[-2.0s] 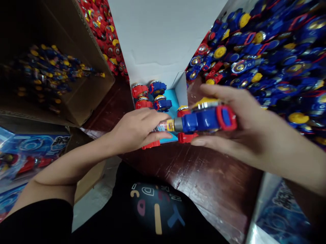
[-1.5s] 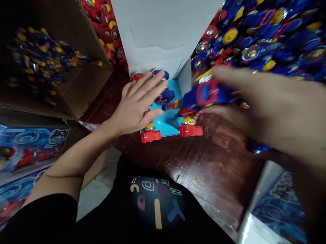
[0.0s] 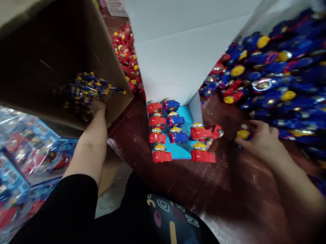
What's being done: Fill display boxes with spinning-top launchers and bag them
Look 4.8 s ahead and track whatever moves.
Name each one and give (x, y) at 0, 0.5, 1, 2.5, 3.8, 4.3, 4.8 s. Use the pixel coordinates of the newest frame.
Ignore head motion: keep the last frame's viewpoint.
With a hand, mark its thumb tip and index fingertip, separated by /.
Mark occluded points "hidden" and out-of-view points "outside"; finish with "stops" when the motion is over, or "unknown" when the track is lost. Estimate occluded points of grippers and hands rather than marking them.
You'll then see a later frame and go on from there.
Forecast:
blue spinning-top launcher: (244, 135) (231, 163) (208, 161) (181, 154) stops
blue spinning-top launcher: hidden hidden hidden hidden hidden (278, 139) (222, 165)
small tube with yellow cap: hidden (177, 157) (170, 157) hidden hidden hidden hidden
right hand: (230, 131)/(238, 122) (207, 163)/(238, 147) (184, 166)/(199, 145) (176, 163)/(173, 148) unknown

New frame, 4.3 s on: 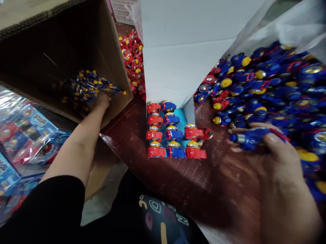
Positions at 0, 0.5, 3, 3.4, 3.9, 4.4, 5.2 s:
blue spinning-top launcher: (257, 138) (214, 155) (185, 106) stops
blue spinning-top launcher: hidden hidden (233, 118) (212, 138) (209, 136) (210, 139) (198, 117)
small tube with yellow cap: hidden hidden hidden (178, 131) (182, 133) (182, 137) hidden
left hand: (115, 98)/(111, 96) (179, 156)/(181, 153) unknown
right hand: (260, 133)/(250, 124) (199, 164)/(215, 147) (227, 121)/(227, 110) (207, 141)/(203, 134) (217, 129)/(204, 130) (218, 130)/(201, 129) (196, 121)/(192, 109)

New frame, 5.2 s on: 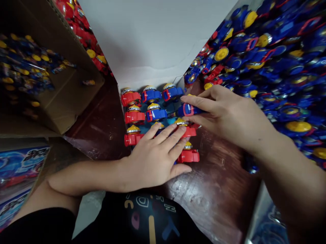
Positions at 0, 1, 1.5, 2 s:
blue spinning-top launcher: (188, 110) (178, 112) (178, 112) hidden
blue display box with lid: (157, 119) (157, 119) (152, 154) (161, 199)
right hand: (186, 116)/(182, 98) (221, 105)/(188, 94) (208, 152)/(187, 128) (211, 239)/(202, 194)

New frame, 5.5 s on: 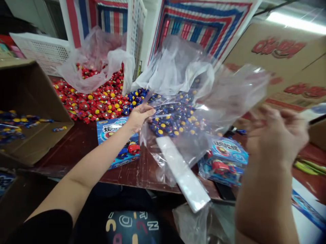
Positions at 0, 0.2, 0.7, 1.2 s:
clear plastic bag: (204, 108) (156, 151) (139, 176) (126, 196)
left hand: (160, 112)/(153, 112) (173, 126)/(170, 126) unknown
right hand: (268, 115)/(281, 93) (173, 145)/(177, 116) unknown

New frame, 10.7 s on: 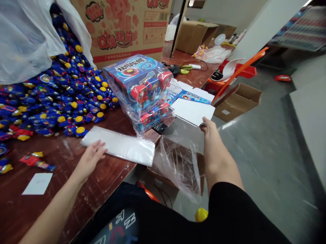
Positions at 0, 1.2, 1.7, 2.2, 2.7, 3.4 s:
flat unfolded display box: (191, 105) (242, 38) (192, 103) stops
black smartphone: (159, 127) (159, 127) (159, 127) (159, 127) (161, 129) (181, 126)
left hand: (104, 145)/(101, 139) (141, 103)/(145, 82) (114, 137)/(112, 119) (125, 130)/(110, 112) (146, 140)/(146, 134) (145, 139)/(142, 127)
right hand: (202, 113)/(202, 115) (293, 22)/(259, 26) (194, 108)/(197, 107) unknown

